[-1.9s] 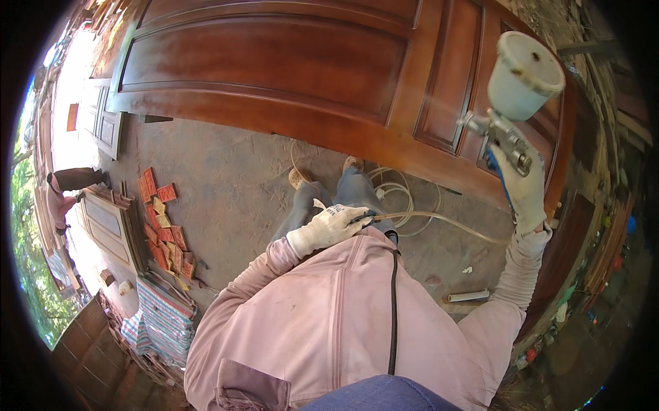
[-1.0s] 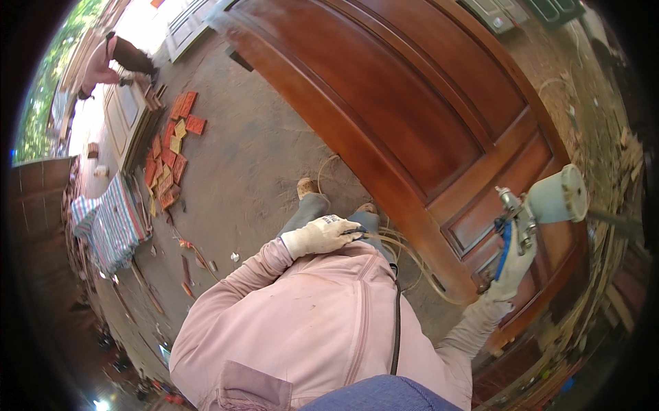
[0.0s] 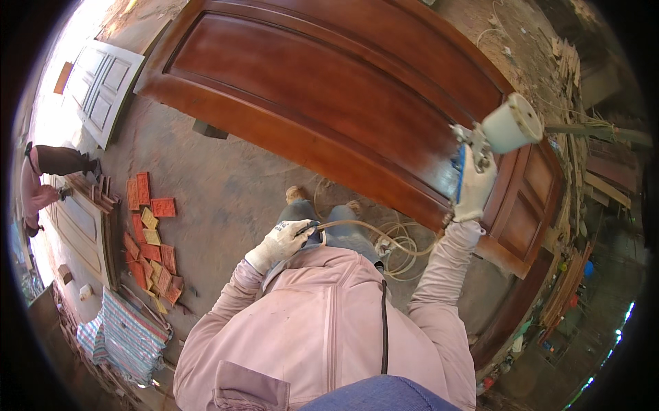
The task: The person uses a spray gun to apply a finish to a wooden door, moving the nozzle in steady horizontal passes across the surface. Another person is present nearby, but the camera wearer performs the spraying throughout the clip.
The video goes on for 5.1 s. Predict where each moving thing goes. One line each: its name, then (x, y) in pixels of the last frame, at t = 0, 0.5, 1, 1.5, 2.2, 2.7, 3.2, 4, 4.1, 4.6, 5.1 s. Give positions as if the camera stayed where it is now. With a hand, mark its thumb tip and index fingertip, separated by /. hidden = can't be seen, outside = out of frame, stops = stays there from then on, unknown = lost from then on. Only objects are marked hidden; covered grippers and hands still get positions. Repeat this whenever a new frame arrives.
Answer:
spray gun with white cup: (489, 139) (485, 132) (352, 34) (331, 43) (204, 17) (268, 36) (242, 84) (337, 154) (354, 127) (416, 41) outside
thin tan air hose: (366, 225) (366, 210) (293, 170) (241, 167) (224, 145) (221, 161) (226, 182) (232, 190) (235, 181) (262, 167) (285, 157)
left hand: (310, 233)/(309, 224) (313, 218)/(313, 213) (238, 180)/(241, 176) (197, 162)/(204, 161) (185, 157)/(192, 153) (187, 161)/(194, 157) (191, 171)/(198, 164) (202, 173)/(212, 172) (202, 169)/(211, 167) (200, 158)/(208, 156) (213, 155)/(220, 155)
right hand: (467, 142)/(470, 133) (464, 138)/(470, 123) (336, 55)/(340, 49) (306, 60)/(317, 54) (191, 39)/(199, 32) (248, 57)/(261, 51) (213, 118)/(233, 101) (304, 164)/(326, 156) (320, 132)/(342, 123) (394, 42)/(404, 43) (367, 3)/(370, 4)

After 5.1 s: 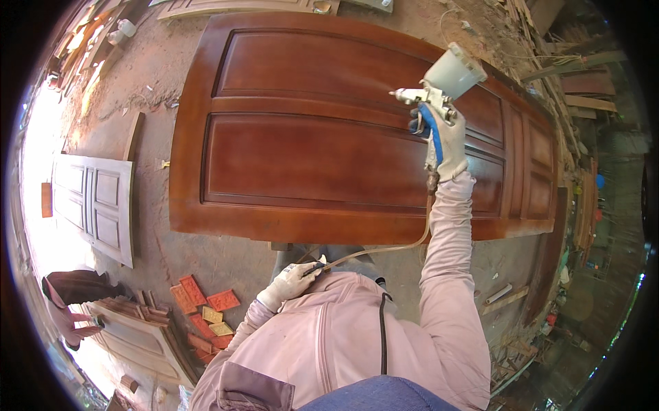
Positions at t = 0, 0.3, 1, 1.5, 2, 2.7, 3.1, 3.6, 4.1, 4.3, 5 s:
spray gun with white cup: (439, 90) (485, 100) (494, 130) (544, 180) (545, 267) (554, 273) (562, 240) (576, 198) (563, 190) (569, 169) (558, 170)
thin tan air hose: (383, 250) (391, 246) (393, 255) (445, 257) (464, 281) (509, 290) (530, 267) (543, 235) (542, 223) (544, 213) (542, 212)
left hand: (319, 273)/(319, 266) (324, 271)/(326, 265) (326, 271)/(329, 265) (389, 261)/(387, 256) (438, 270)/(432, 267) (494, 284)/(487, 280) (520, 273)/(510, 270) (528, 249)/(519, 247) (528, 241)/(522, 238) stops
right hand: (428, 104)/(425, 99) (461, 104)/(467, 100) (473, 133)/(474, 129) (530, 180)/(530, 177) (533, 275)/(536, 271) (544, 286)/(550, 275) (558, 257)/(559, 246) (571, 213)/(572, 202) (563, 203)/(560, 195) (566, 183)/(565, 174) (558, 183)/(553, 174)

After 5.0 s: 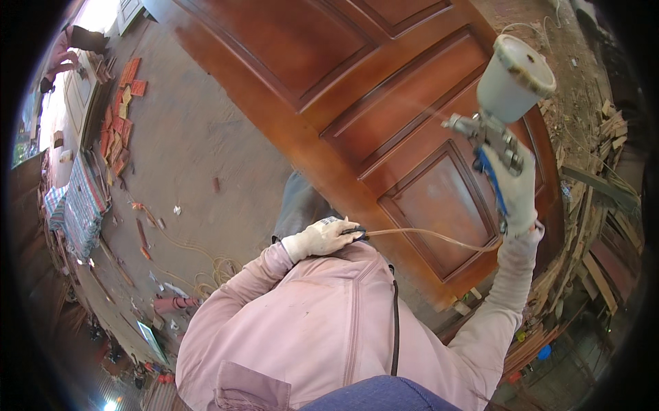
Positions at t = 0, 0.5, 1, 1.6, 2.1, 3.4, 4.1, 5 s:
spray gun with white cup: (498, 115) (552, 73) (539, 81) (550, 104) (468, 148) (485, 198) (496, 207) (541, 143)
thin tan air hose: (432, 234) (450, 208) (452, 222) (450, 226) (430, 233) (431, 258) (432, 262) (454, 249)
left hand: (356, 236)/(356, 228) (366, 231)/(368, 224) (367, 230)/(367, 226) (371, 230)/(372, 226) (366, 233)/(364, 227) (368, 247)/(369, 239) (367, 250)/(369, 242) (378, 241)/(378, 237)
right hand: (484, 151)/(484, 123) (535, 83)/(538, 72) (526, 102)/(524, 95) (532, 133)/(532, 116) (460, 206)/(454, 166) (473, 235)/(471, 205) (486, 242)/(487, 212) (529, 167)/(528, 150)

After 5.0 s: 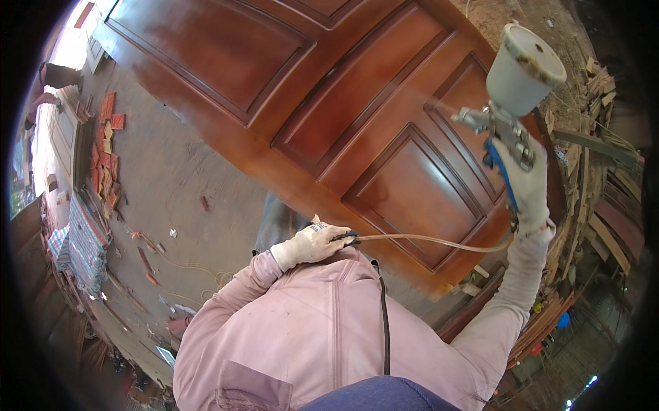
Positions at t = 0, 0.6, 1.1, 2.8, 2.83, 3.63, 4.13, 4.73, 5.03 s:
spray gun with white cup: (508, 108) (509, 90) (524, 45) (559, 76) (559, 80) (527, 129) (548, 108) (550, 172) (489, 224)
thin tan air hose: (432, 239) (439, 228) (446, 210) (447, 226) (446, 229) (442, 257) (455, 241) (449, 269) (436, 280)
left hand: (347, 242)/(350, 236) (353, 236)/(355, 226) (349, 235)/(355, 225) (344, 250)/(351, 237) (344, 251)/(352, 237) (358, 259)/(362, 247) (371, 254)/(372, 243) (376, 276)/(378, 264) (374, 281)/(373, 270)
right hand: (496, 139)/(494, 119) (493, 121)/(491, 94) (508, 64)/(509, 57) (536, 86)/(544, 79) (540, 89)/(548, 83) (512, 151)/(511, 141) (529, 124)/(534, 110) (526, 205)/(535, 179) (472, 266)/(471, 240)

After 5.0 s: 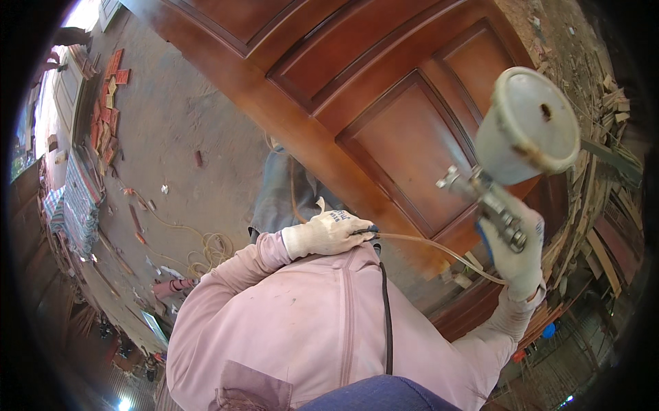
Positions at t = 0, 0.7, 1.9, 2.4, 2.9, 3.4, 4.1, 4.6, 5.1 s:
spray gun with white cup: (507, 170) (448, 227) (429, 339) (370, 288) (175, 85) (333, 261) (420, 342) (296, 272) (315, 313)
thin tan air hose: (438, 246) (386, 267) (289, 303) (268, 276) (192, 180) (209, 246) (282, 298) (230, 256) (222, 254)
left hand: (366, 238)/(367, 226) (319, 249)/(326, 236) (249, 254)/(259, 242) (232, 237)/(242, 226) (156, 162)/(165, 156) (175, 197)/(184, 191) (238, 253)/(246, 246) (198, 223)/(206, 213) (195, 219)/(204, 210)
right hand: (485, 220)/(486, 186) (420, 273)/(426, 232) (413, 329)/(421, 329) (336, 285)/(352, 278) (162, 105)/(176, 92) (306, 250)/(325, 256) (405, 329)/(413, 331) (270, 269)/(281, 263) (292, 299)/(307, 298)

